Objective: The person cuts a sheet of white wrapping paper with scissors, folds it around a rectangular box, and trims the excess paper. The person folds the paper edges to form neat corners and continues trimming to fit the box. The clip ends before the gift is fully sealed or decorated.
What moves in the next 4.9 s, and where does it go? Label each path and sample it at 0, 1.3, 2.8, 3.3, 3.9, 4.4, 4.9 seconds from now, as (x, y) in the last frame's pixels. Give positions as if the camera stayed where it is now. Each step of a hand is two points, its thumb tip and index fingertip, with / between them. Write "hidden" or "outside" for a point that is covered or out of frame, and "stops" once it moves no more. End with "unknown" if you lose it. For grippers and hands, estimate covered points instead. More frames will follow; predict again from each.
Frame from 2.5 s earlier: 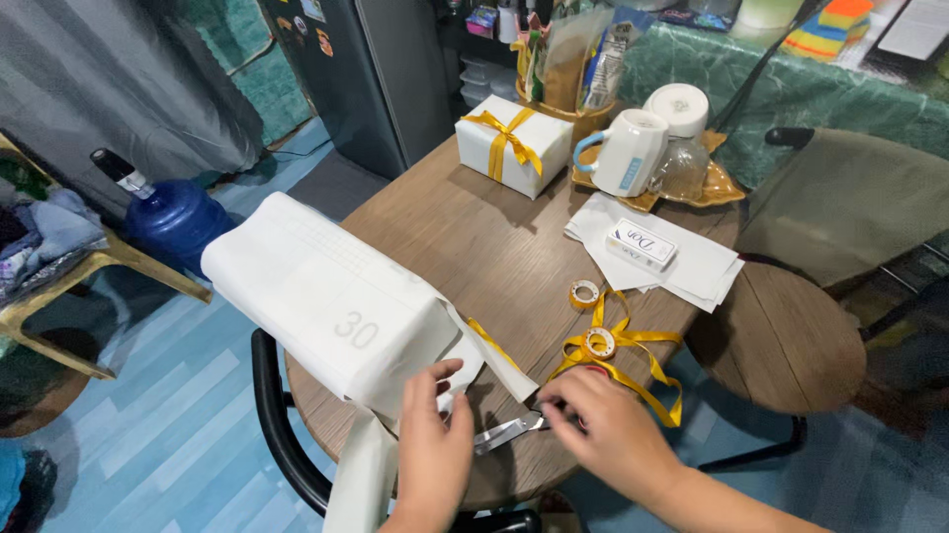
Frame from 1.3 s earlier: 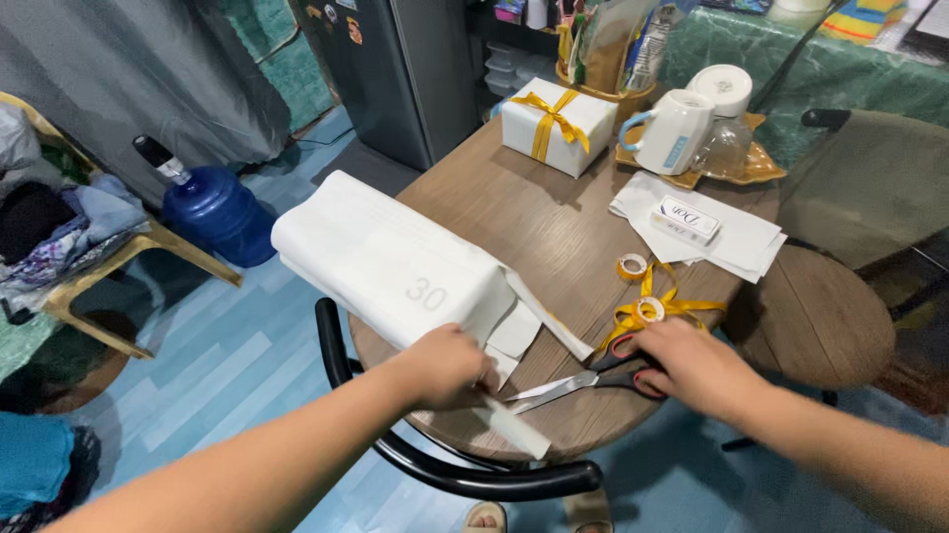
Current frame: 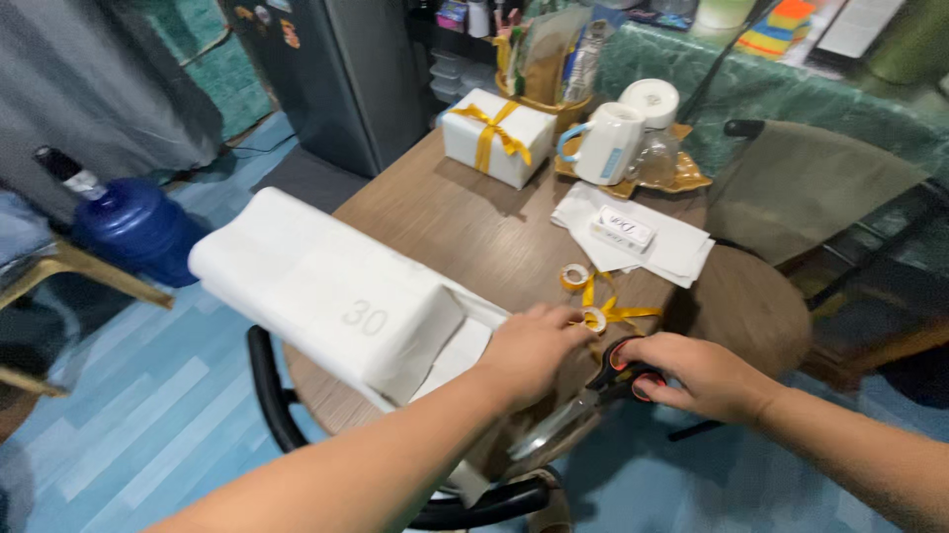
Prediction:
scissors with black and red handles: (590, 397) (575, 454) (458, 388) (446, 378) (426, 365) (432, 363) (436, 362)
box in white wrapping paper marked 30: (334, 292) (330, 282) (347, 278) (354, 273) (340, 280) stops
loose yellow ribbon: (605, 308) (557, 306) stops
small yellow tape roll: (593, 320) (536, 265) hidden hidden hidden hidden hidden
left hand: (558, 363)/(591, 339) (403, 436)/(438, 389) (457, 404)/(503, 438) (464, 405)/(480, 418) (509, 414)/(495, 414) (520, 416)/(504, 412) (525, 423)/(507, 416)
right hand: (642, 390)/(620, 361) (613, 502)/(604, 472) (495, 393)/(534, 348) (466, 368)/(509, 332) (450, 334)/(478, 306) (448, 325)/(476, 309) (455, 322)/(476, 307)

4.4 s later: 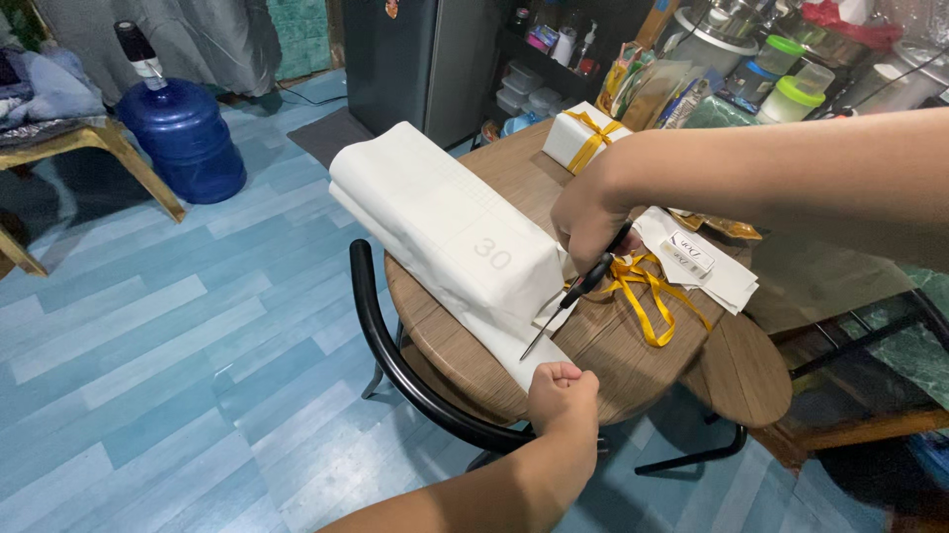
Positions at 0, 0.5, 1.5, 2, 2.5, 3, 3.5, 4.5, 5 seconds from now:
scissors with black and red handles: (572, 296) (575, 296) (565, 305) (562, 310) (555, 315) (577, 307) (728, 266) (662, 246) (708, 243)
small white paper offcut: hidden hidden hidden hidden hidden (534, 372) (641, 332) (663, 239) (682, 248)
left hand: (592, 377)/(575, 372) (594, 384)/(577, 376) (596, 387)/(579, 379) (597, 384)/(580, 375) (598, 381)/(583, 375) (605, 383)/(588, 375) (626, 350)/(614, 336) (633, 272)/(631, 253) (657, 272)/(635, 253)
right hand: (594, 268)/(618, 262) (601, 267)/(619, 261) (592, 269)/(607, 271) (582, 278)/(598, 280) (573, 284)/(593, 285) (596, 284)/(621, 281) (729, 277)/(714, 284) (676, 274)/(695, 258) (692, 265)/(705, 261)

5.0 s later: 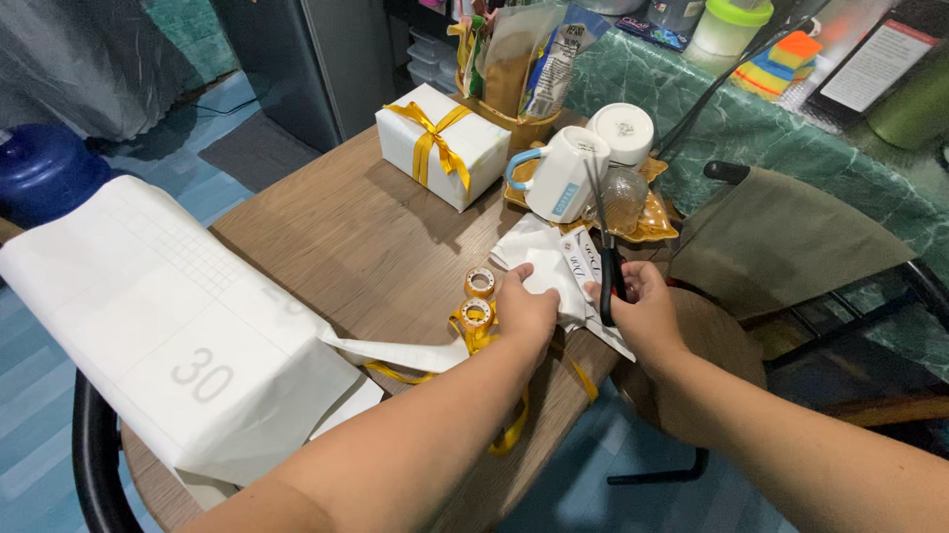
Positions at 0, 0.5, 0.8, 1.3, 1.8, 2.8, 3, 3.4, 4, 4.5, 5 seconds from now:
scissors with black and red handles: (608, 252) (567, 266) (604, 286) outside hidden outside outside hidden (385, 521) (407, 476) (333, 407)
box in white wrapping paper marked 30: (171, 329) (171, 329) (171, 329) (193, 322) (169, 318) (170, 311) (167, 318) (190, 307) (179, 314) (158, 325) (198, 320)
small white paper offcut: (552, 278) (532, 288) (532, 288) hidden hidden hidden hidden hidden hidden hidden hidden
left hand: (552, 295)/(529, 269) (517, 273)/(499, 231) (330, 313)/(342, 270) (453, 405)/(430, 358) (319, 451)/(340, 423) (347, 425)/(340, 417) (384, 429)/(380, 420) (383, 385)/(396, 340) (341, 410)/(341, 378) (349, 471)/(352, 442) (398, 429)/(393, 423)
right hand: (587, 286)/(611, 274) (579, 296)/(607, 272) (588, 316)/(594, 317) (510, 504)/(496, 514) outside outside outside outside outside (496, 455)/(561, 461) (448, 370)/(515, 361)

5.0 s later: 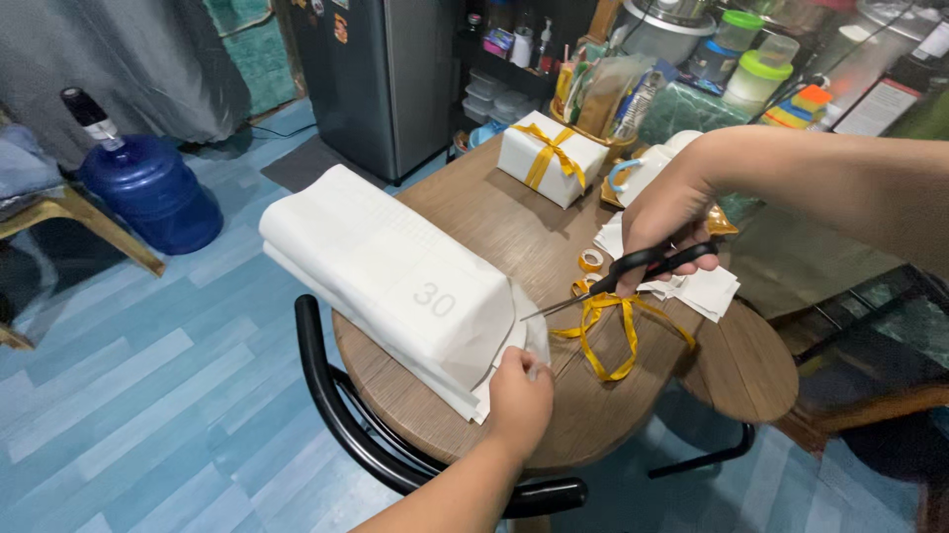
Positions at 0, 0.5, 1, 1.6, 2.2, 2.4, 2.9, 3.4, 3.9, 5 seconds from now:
scissors with black and red handles: (605, 284) (630, 339) (626, 378) (609, 350) (598, 357) stops
box in white wrapping paper marked 30: (389, 275) (384, 270) (398, 271) (397, 278) (399, 276) (390, 287) (384, 288) (351, 332) (370, 344) (350, 331)
left hand: (542, 365)/(534, 363) (483, 369)/(472, 370) (448, 358)/(435, 357) (365, 387)/(424, 281) (380, 384)/(470, 289) (429, 327)/(478, 268) (441, 317)/(465, 263) (455, 290)/(433, 258) (513, 291)/(510, 285) (461, 358)/(484, 322)
right hand: (634, 287)/(678, 284) (647, 356)/(655, 377) (600, 423)/(602, 433) (585, 406)/(606, 391) (544, 391)/(551, 389) (414, 462)/(394, 450) (405, 372)/(408, 371) (486, 437)/(486, 431) (505, 366)/(499, 378) (474, 352)/(471, 343)

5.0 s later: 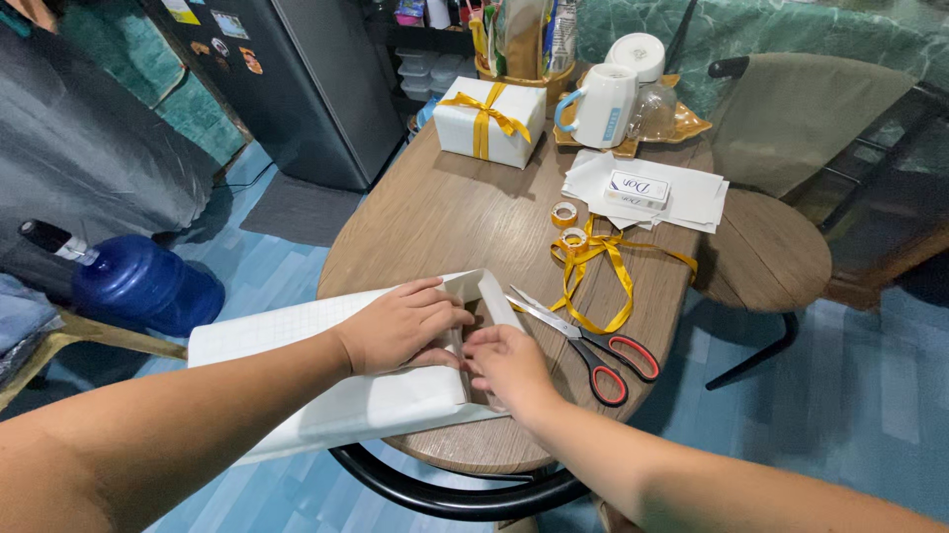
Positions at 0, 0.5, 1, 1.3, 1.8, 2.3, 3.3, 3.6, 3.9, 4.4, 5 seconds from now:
left hand: (455, 369)/(467, 324) (452, 372)/(461, 352) (461, 363)/(461, 357) (477, 360)/(468, 356) (499, 398)/(474, 377) (481, 370)/(473, 352) (454, 340)/(444, 283) (455, 340)/(445, 287) (457, 337)/(448, 289) (459, 336)/(454, 292) (461, 325)/(444, 288)
right hand: (476, 350)/(471, 340) (484, 341)/(476, 324) (512, 461)/(505, 438) (471, 450)/(476, 394) (519, 410)/(528, 381) (532, 400)/(526, 395) (489, 327)/(513, 350) (494, 330)/(526, 332) (491, 329)/(527, 318) (490, 328)/(501, 325) (479, 296)/(462, 316)

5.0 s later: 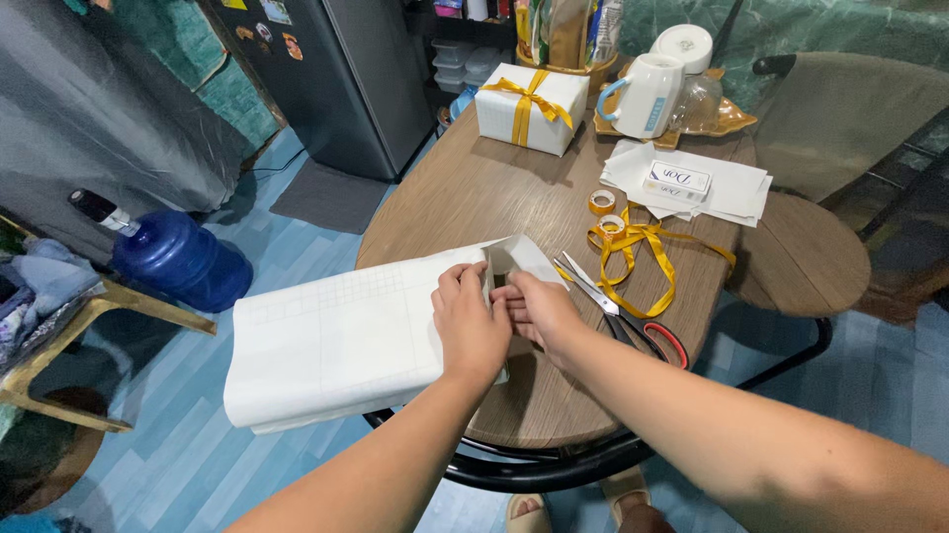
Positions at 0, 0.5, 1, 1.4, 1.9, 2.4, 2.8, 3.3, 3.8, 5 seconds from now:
scissors with black and red handles: (617, 312) (617, 312) (617, 312) (617, 312) (616, 312) (613, 317) (630, 338) (679, 350) (656, 378) (551, 329)
box in white wrapping paper marked 30: (363, 338) (364, 336) (380, 328) (407, 276) (415, 263) stops
left hand: (497, 303)/(482, 266) (512, 309)/(490, 273) (482, 351)/(487, 277) (425, 371)/(481, 301) (494, 379)/(492, 374) (552, 396)/(568, 415) (547, 383)/(576, 393) (541, 358)/(553, 359) (578, 357)/(580, 357) (587, 350)/(593, 351)
right hand: (513, 277)/(495, 296) (551, 276)/(586, 247) (597, 271)/(604, 263) (600, 408)/(596, 393) (633, 373)/(650, 350) (634, 356)/(666, 332) (641, 355)/(667, 360) (678, 342)/(691, 345) (673, 350)/(708, 335) (566, 296)/(588, 255)

